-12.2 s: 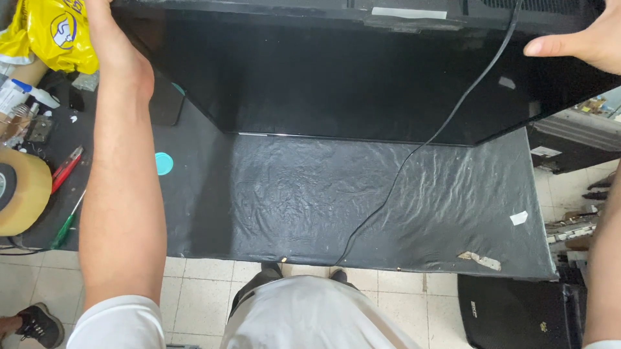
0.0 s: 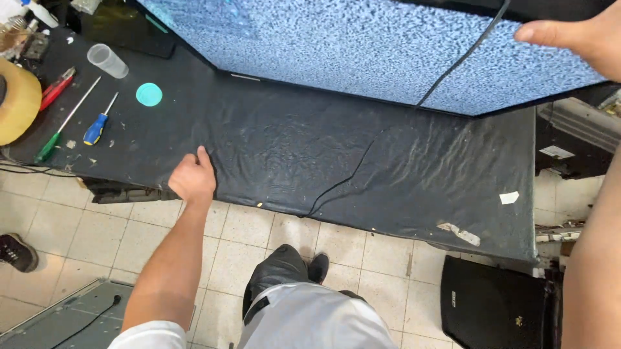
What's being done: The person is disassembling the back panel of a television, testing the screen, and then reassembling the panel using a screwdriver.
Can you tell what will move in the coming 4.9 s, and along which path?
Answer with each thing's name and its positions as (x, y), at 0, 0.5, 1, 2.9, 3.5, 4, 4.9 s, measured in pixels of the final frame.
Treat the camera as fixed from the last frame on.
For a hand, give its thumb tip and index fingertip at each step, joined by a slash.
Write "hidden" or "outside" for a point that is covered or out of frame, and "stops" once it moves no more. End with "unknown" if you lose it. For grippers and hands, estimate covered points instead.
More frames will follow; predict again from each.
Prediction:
black flat-screen television: (374, 44) (360, 47) (342, 51) hidden (338, 131) stops
clear plastic cup: (108, 61) (108, 61) (108, 61) (108, 61) (108, 61) (164, 94) (100, 80)
handful of small black screws: hidden hidden hidden hidden (95, 58) (137, 87) (216, 143)
left hand: (200, 147)/(199, 173) (198, 147)/(196, 174) (201, 147)/(196, 170) (104, 156)/(101, 164) (96, 95)/(76, 85) (145, 97)/(141, 69) (111, 85)/(92, 77)

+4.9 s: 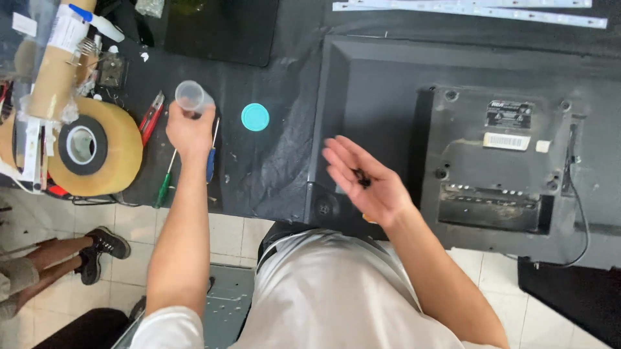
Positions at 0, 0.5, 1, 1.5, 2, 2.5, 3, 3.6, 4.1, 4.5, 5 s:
clear plastic cup: (191, 99) (201, 85) stops
blue and yellow screwdriver: (212, 155) (212, 155) (234, 190) (332, 237) (320, 236) (278, 205) (247, 203) (283, 202) (309, 184) (311, 186) (313, 188)
left hand: (212, 109)/(191, 103) (210, 143)/(190, 137) (237, 188)/(240, 176) (336, 237)/(336, 232) (317, 239)/(311, 229) (260, 203)/(262, 201) (243, 199)/(233, 196) (297, 197)/(285, 193) (314, 186)/(307, 181) (317, 188)/(305, 186) (318, 192)/(299, 178)
right hand: (360, 156)/(342, 139) (409, 198)/(403, 203) (371, 180)/(349, 172) (375, 198)/(350, 196) (369, 202)/(343, 198) (364, 206)/(336, 195) (342, 223)/(352, 196) (339, 222)/(348, 196) (314, 189)/(316, 188) (310, 184)/(322, 189) (311, 187)/(315, 183)

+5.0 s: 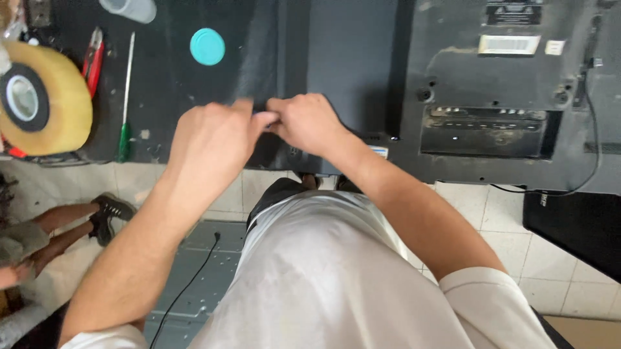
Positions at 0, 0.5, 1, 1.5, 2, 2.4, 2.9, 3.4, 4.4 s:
blue and yellow screwdriver: (267, 122) (269, 124) (255, 125) (238, 125) (211, 154) (236, 131) (248, 121) (246, 123) (233, 175)
handful of small black screws: hidden hidden hidden hidden (345, 114) (332, 126) (332, 127) (332, 126) hidden
left hand: (270, 124)/(249, 111) (270, 130)/(259, 119) (274, 114)/(245, 126) (231, 134)/(233, 113) (193, 156)/(194, 130) (215, 136)/(218, 113) (230, 127)/(230, 102) (232, 129)/(230, 104) (242, 172)/(232, 162)
right hand: (274, 124)/(279, 120) (273, 127)/(280, 126) (273, 123)/(285, 127) (286, 100)/(287, 94) (336, 95)/(328, 69) (330, 90)/(313, 78) (330, 89)/(311, 78) (327, 89)/(309, 79) (381, 72)/(368, 96)

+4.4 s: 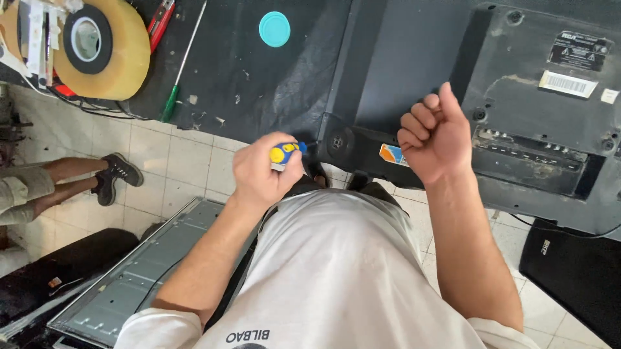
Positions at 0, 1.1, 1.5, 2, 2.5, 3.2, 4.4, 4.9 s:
blue and yellow screwdriver: (289, 151) (309, 154) hidden hidden hidden hidden hidden hidden
handful of small black screws: hidden (421, 131) (467, 144) (477, 152) hidden hidden hidden hidden
left hand: (299, 150)/(291, 139) (312, 163)/(305, 151) (311, 163)/(300, 154) (311, 161)/(300, 162) (298, 157)/(304, 150) (292, 160)/(298, 168) (296, 161)/(300, 170) (292, 158)/(293, 165)
right hand: (449, 84)/(431, 103) (426, 114)/(420, 88) (488, 116)/(472, 99) (501, 122)/(483, 100) (541, 124)/(513, 117) (555, 128)/(529, 121) (559, 143)/(536, 134) outside/(605, 162)

